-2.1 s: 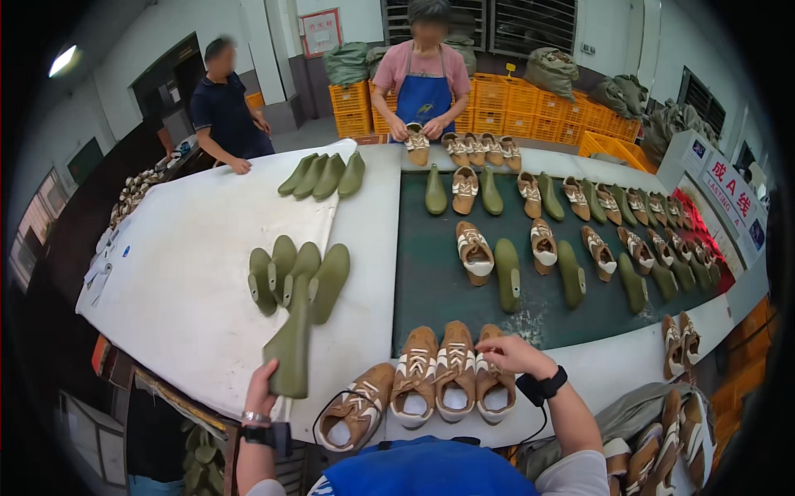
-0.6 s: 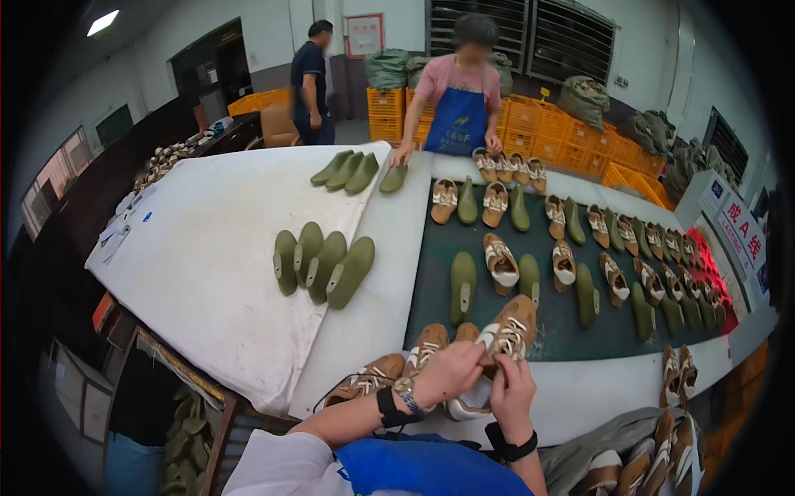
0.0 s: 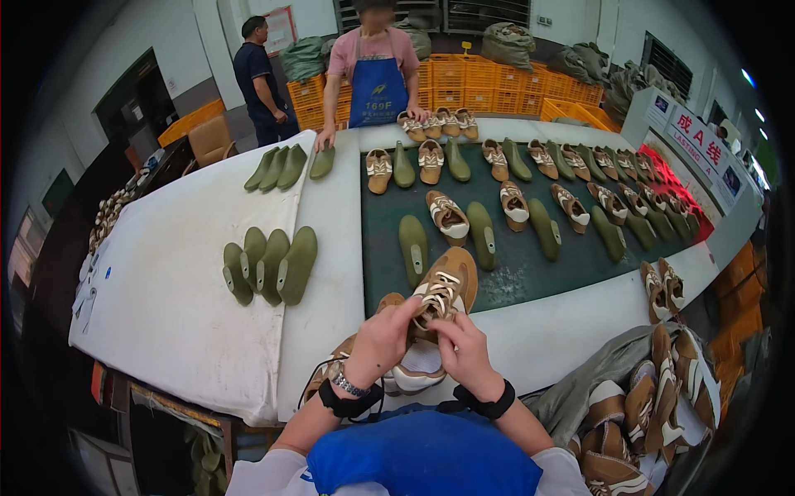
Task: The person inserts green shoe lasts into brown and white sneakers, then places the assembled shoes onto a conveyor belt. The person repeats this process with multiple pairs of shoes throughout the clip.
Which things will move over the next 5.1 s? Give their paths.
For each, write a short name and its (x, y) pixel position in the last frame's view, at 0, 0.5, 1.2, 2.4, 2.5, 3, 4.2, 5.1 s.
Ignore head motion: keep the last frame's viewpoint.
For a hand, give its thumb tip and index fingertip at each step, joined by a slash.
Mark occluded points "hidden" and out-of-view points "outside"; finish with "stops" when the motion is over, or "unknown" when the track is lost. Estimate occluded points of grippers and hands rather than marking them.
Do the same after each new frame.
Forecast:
brown and white sneaker: (437, 310) (412, 299) (378, 224) (420, 224) stops
brown and white sneaker: hidden hidden hidden (684, 380) (684, 380) (679, 394) (412, 367) (457, 373)
brown and white sneaker: (333, 367) (333, 367) (333, 367) (369, 349) (370, 356) (395, 383) hidden (363, 353)
left hand: (407, 326)/(416, 304) (387, 324)/(393, 320) (295, 316)/(281, 290) (352, 365)/(348, 350) (345, 361)/(339, 352) (369, 387)/(380, 365) (367, 384)/(380, 366) (413, 376)/(426, 356)
right hand: (441, 334)/(437, 327) (434, 324)/(437, 306) (393, 248)/(390, 237) (478, 391)/(490, 363) (586, 430)/(599, 416) (670, 422)/(680, 416) (390, 400)/(393, 386) (452, 396)/(455, 385)

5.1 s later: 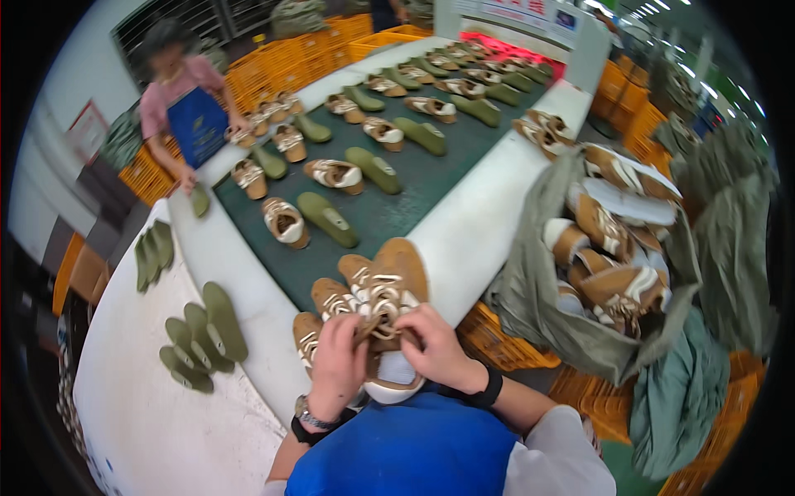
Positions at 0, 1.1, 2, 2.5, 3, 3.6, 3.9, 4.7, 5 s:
brown and white sneaker: (394, 316) (348, 319) (419, 262) (429, 261) stops
green shoe last: (225, 321) (225, 321) (226, 319) (243, 336) (267, 359) (257, 286) (291, 255) (302, 247) (302, 247)
green shoe last: (185, 370) (185, 370) (185, 370) (185, 370) (185, 370) (185, 370) (185, 370) (185, 370) (171, 361)
left hand: (362, 344)/(358, 321) (327, 343)/(320, 315) (230, 338)/(210, 320) (256, 356)/(240, 338) (289, 385)/(269, 365) (255, 287)/(245, 278) (308, 264)/(298, 255) (210, 338)/(191, 345) (201, 341)/(193, 347)
right hand: (405, 337)/(399, 327) (371, 366)/(371, 348) (433, 300)/(441, 288) (417, 390)/(400, 385) outside (436, 305)/(426, 296) (432, 316)/(425, 309) (400, 363)/(387, 357) (399, 362)/(392, 353)

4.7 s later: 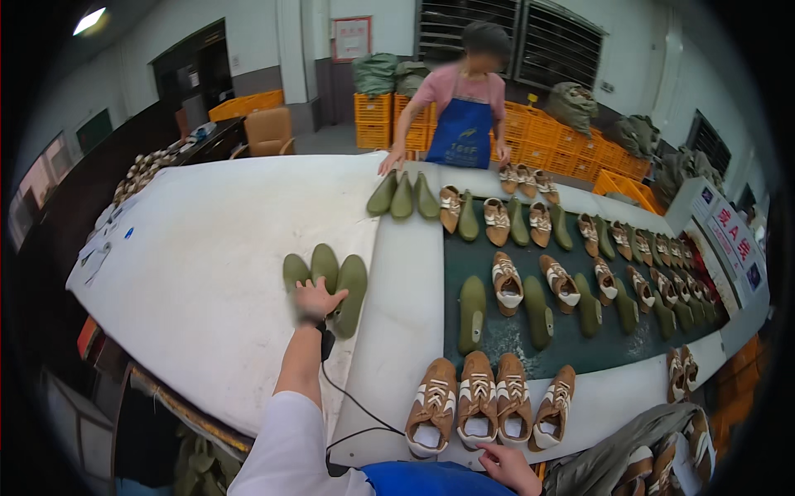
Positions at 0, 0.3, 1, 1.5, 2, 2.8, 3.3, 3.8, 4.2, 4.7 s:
brown and white sneaker: (513, 397) (513, 397) (513, 397) (513, 397) (511, 399) (503, 376) (494, 415) (508, 410) (515, 395) (483, 406)
green shoe last: (349, 295) (350, 292) (376, 353) stops
green shoe last: (324, 273) (322, 272) (333, 333) (333, 333) (348, 334) (343, 331) stops
green shoe last: (297, 278) (295, 272) (300, 289) (303, 309) (314, 333) (312, 342) stops
left hand: (349, 297)/(323, 281) (335, 287)/(320, 281) (301, 300)/(288, 277) (296, 334)/(299, 323) (335, 370)/(337, 345) (488, 395)/(490, 376) (477, 429)/(477, 420) (474, 430)/(485, 410) (492, 424)/(500, 420) (459, 417)/(463, 413)
right hand: (484, 460)/(481, 448) (481, 457)/(481, 447) (481, 462)/(480, 450) (494, 442)/(499, 430) (500, 443)/(505, 429) (468, 442)/(476, 428) (495, 440)/(495, 426) (491, 442)/(491, 437) (500, 429)/(506, 421) (469, 448)/(474, 434)

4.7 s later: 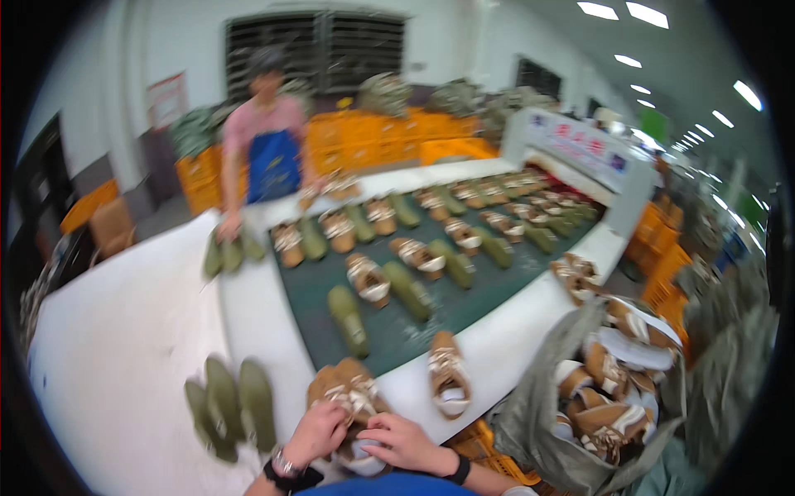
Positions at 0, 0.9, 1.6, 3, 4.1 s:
brown and white sneaker: (360, 407) (313, 298) (328, 290) stops
left hand: (342, 425)/(345, 420) (278, 479)/(261, 465) (308, 492)/(291, 483) (291, 443)/(292, 430) (336, 380)/(335, 373)
right hand: (365, 448)/(361, 435) (330, 320)/(323, 313) (341, 476)/(324, 477) (328, 488)/(322, 475) (433, 401)/(440, 372)

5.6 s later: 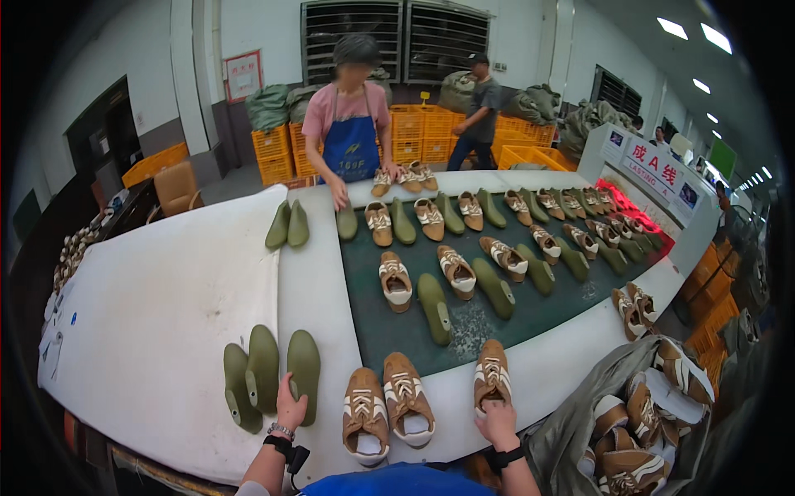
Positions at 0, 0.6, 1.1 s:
green shoe last: (303, 374) (338, 341) (372, 322)
left hand: (303, 398)/(289, 374) (336, 357)/(331, 333) (379, 341)/(365, 318)

